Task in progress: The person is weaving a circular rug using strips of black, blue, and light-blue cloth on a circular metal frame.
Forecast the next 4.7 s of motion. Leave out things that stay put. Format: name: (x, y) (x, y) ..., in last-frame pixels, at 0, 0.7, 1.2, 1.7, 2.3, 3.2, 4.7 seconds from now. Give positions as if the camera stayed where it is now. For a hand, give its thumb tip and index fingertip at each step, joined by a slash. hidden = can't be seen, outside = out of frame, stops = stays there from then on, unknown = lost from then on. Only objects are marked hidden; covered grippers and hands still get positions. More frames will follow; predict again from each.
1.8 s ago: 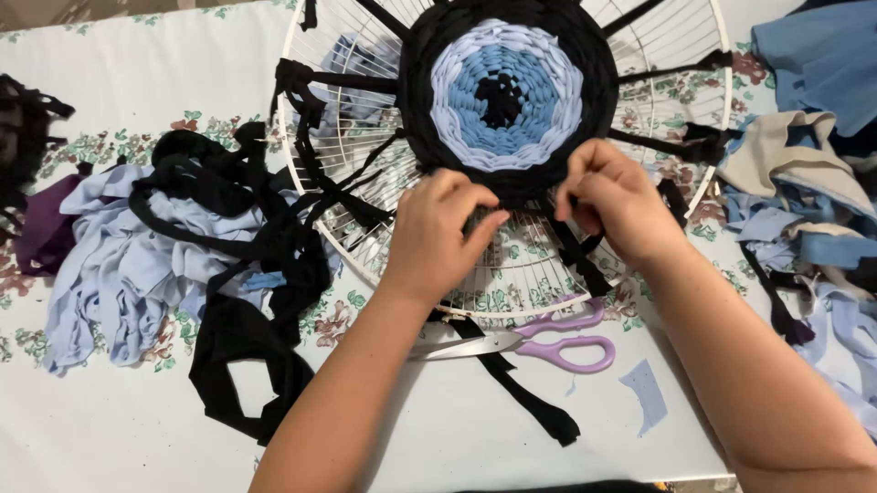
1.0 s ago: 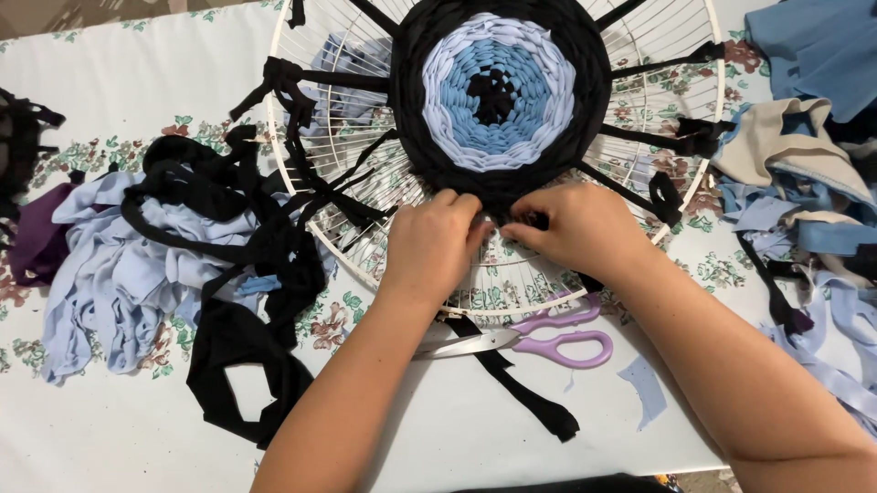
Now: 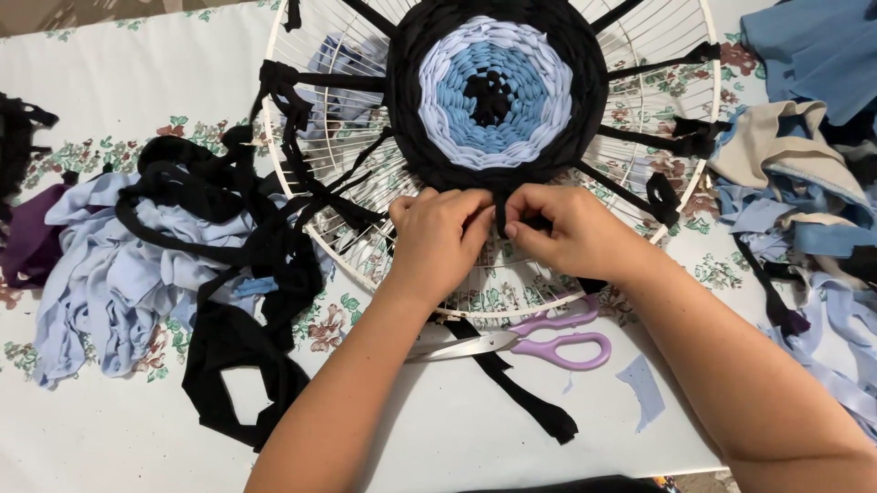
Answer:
black cloth strip: (499, 214) (501, 207) (496, 210) (497, 215) (494, 209) (482, 211) (460, 280)
left hand: (491, 215)/(488, 208) (487, 223)/(497, 198) (469, 210)/(476, 200) (465, 210)/(474, 208) (484, 214)/(474, 218) (517, 227)/(492, 198) (493, 208)/(496, 212)
right hand: (511, 235)/(515, 224) (515, 213)/(520, 208) (515, 223)/(518, 212) (522, 212)/(516, 198) (506, 230)/(517, 211) (528, 199)/(535, 218) (572, 369)/(577, 363)

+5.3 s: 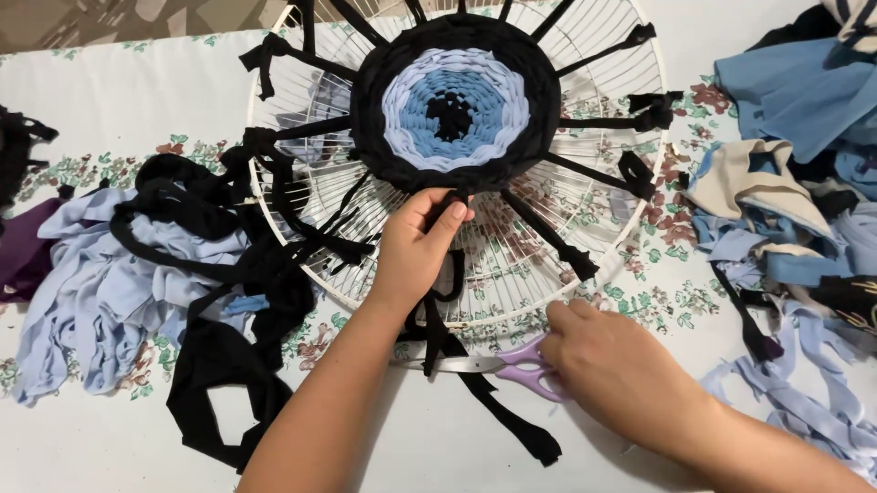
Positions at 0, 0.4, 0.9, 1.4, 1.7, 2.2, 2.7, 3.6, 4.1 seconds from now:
purple-handled scissors: (499, 363) (607, 301) (559, 266) (548, 267) (532, 256) (527, 261) (530, 264) stops
left hand: (461, 207)/(468, 202) (456, 207)/(465, 198) (433, 193)/(446, 188) (442, 202)/(442, 199) (463, 210)/(466, 211) (464, 209)/(470, 209) (469, 215)/(473, 212) (460, 211)/(460, 210) (467, 218)/(463, 221)
right hand: (568, 368)/(557, 356) (668, 323)/(646, 300) (600, 322)/(592, 307) (601, 313)/(571, 306) (592, 303)/(553, 306) (554, 303)/(548, 312) (586, 297)/(535, 306) (595, 297)/(542, 312) (597, 310)/(540, 321)

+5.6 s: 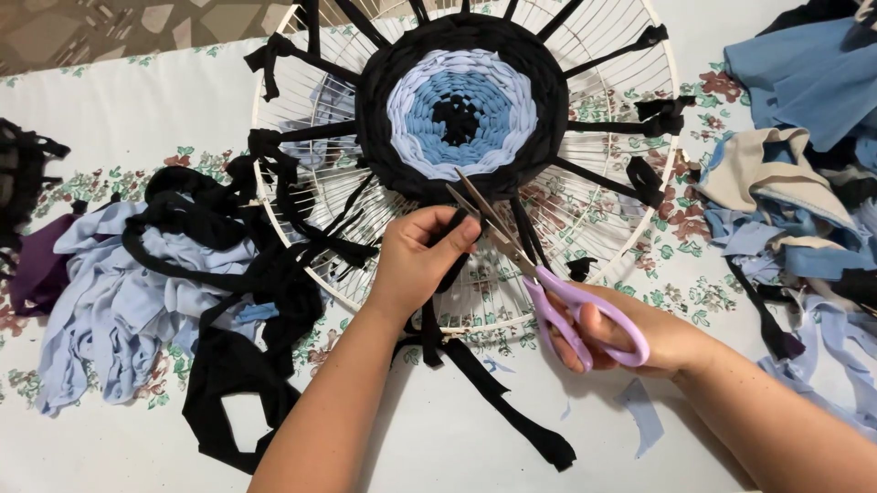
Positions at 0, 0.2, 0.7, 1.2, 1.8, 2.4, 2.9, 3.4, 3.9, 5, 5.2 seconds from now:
purple-handled scissors: (534, 275) (533, 278) (535, 285) (541, 270) (531, 277) (534, 276) (538, 279) (536, 295) (553, 324) (581, 334) (581, 334)
round white wire frame with woven rug: (460, 119) (460, 119) (460, 119) (460, 119) (460, 119) (460, 119) (460, 119) (460, 119) (460, 119) (499, 133) (497, 126)
black cloth strip: (452, 270) (452, 269) (448, 267) (462, 262) (469, 265) (471, 288) (469, 294) (448, 263) hidden (400, 231) (400, 231)
black cloth strip: (526, 233) (526, 233) (526, 233) (526, 233) (526, 233) (526, 233) (526, 233) (526, 233) (526, 233) (503, 285) (519, 327)
left hand: (473, 227)/(475, 232) (468, 225)/(470, 230) (416, 196)/(431, 204) (449, 205)/(451, 205) (466, 220)/(465, 232) (475, 230)/(470, 245) (480, 235)/(474, 246) (421, 212)/(429, 214) (457, 213)/(433, 175) (499, 256)/(515, 235) (505, 291)/(514, 259)
right hand: (597, 308)/(533, 320) (587, 311)/(540, 325) (602, 297)/(558, 348) (593, 297)/(543, 327) (561, 322)/(543, 329) (573, 320)/(542, 324) (579, 320)/(540, 321) (569, 352)/(555, 334) (604, 331)/(585, 302) (510, 328)/(513, 320) (560, 261)/(548, 273)

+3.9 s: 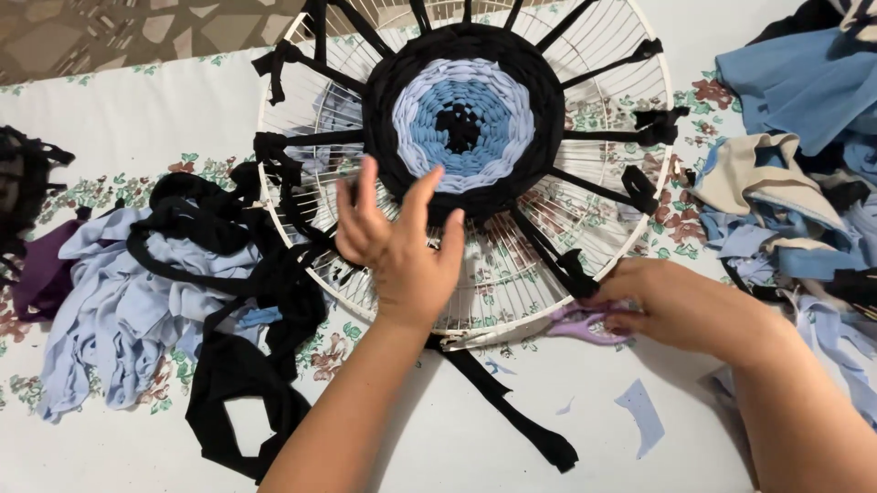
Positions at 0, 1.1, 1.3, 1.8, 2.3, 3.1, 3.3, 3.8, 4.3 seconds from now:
purple-handled scissors: (555, 322) (584, 328) (584, 328) (584, 328) (584, 328) (556, 327) (555, 327) (576, 329) (561, 289)
round white wire frame with woven rug: (462, 127) (502, 134) (491, 127) stops
black cloth strip: (544, 252) (509, 282) (525, 323) (531, 289) (560, 282) (485, 238) (489, 245) (465, 239) (446, 222)
left hand: (461, 214)/(437, 177) (502, 256)/(517, 235) (507, 291)/(517, 259) (497, 249)/(498, 221) (545, 319)/(528, 308) (459, 211)/(478, 213) (464, 213)/(477, 204) (434, 197)/(429, 171) (409, 198)/(429, 193)
right hand: (605, 330)/(586, 302) (513, 327)/(516, 319) (561, 261)/(549, 273) (572, 270)/(548, 251) (591, 279)/(553, 272) (611, 346)/(608, 325) (607, 345)/(607, 318) (620, 355)/(603, 325) (591, 345)/(587, 331)

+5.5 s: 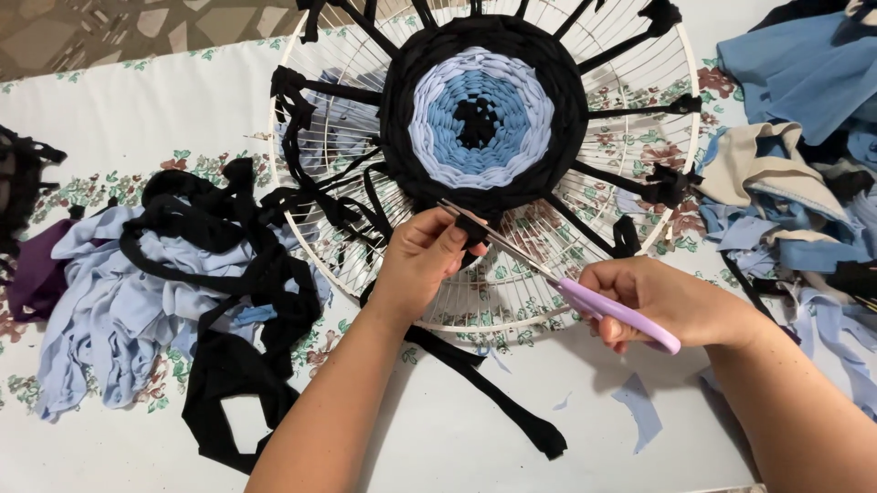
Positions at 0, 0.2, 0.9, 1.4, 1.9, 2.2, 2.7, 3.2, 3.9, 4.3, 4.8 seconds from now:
purple-handled scissors: (563, 285) (565, 286) (556, 296) (556, 329) (554, 333) (549, 331) stops
black cloth strip: (469, 230) (470, 233) (486, 260) (485, 258) (481, 269) (481, 266) (476, 247) (475, 239) (465, 253) (467, 252) (472, 248)
left hand: (463, 228)/(478, 225) (466, 228)/(482, 228) (479, 257)/(489, 250) (490, 232)/(479, 225) (489, 231)/(482, 221) (477, 230)/(477, 217) (484, 227)/(477, 225) (485, 224)/(477, 219) (483, 226)/(481, 224) (480, 219)/(489, 222) (477, 224)/(479, 224)
right hand: (595, 339)/(590, 324) (590, 335)/(597, 326) (584, 348)/(591, 334) (603, 340)/(579, 308) (627, 331)/(609, 319) (613, 336)/(610, 323) (501, 215)/(498, 198) (510, 209)/(509, 203) (521, 243)/(487, 231) (495, 221)/(496, 198) (505, 211)/(505, 204)

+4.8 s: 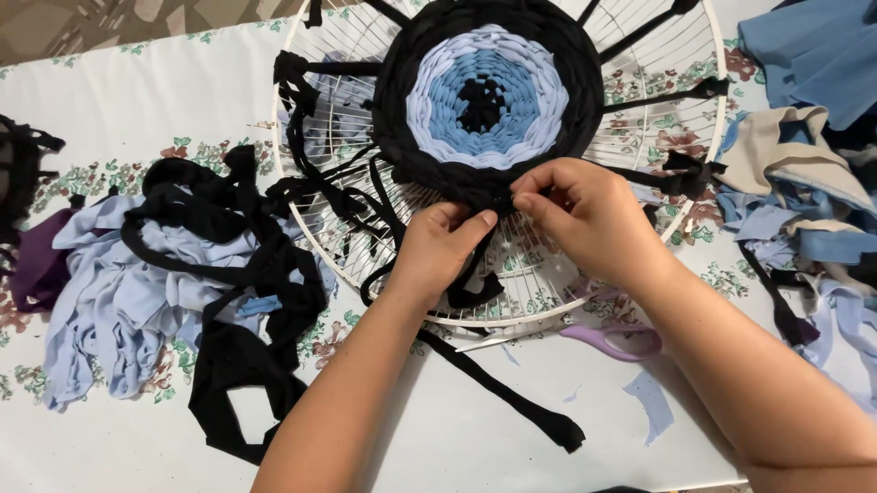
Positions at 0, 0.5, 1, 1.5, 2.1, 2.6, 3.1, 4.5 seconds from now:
black cloth strip: (485, 241) (483, 246) (486, 242) (499, 237) (508, 234) (508, 265) (503, 263) (509, 221)
left hand: (490, 215)/(492, 216) (504, 218)/(497, 211) (495, 219)/(499, 212) (502, 222)/(512, 215) (500, 218)/(506, 223) (519, 239)/(512, 239) (515, 236)/(522, 247) (511, 228)/(510, 199)
right hand: (521, 203)/(521, 196) (519, 207)/(517, 206) (543, 210)/(518, 204) (525, 214)/(526, 205) (542, 182)/(549, 172) (509, 328)/(519, 322) (522, 221)/(520, 233) (531, 246)/(527, 218)

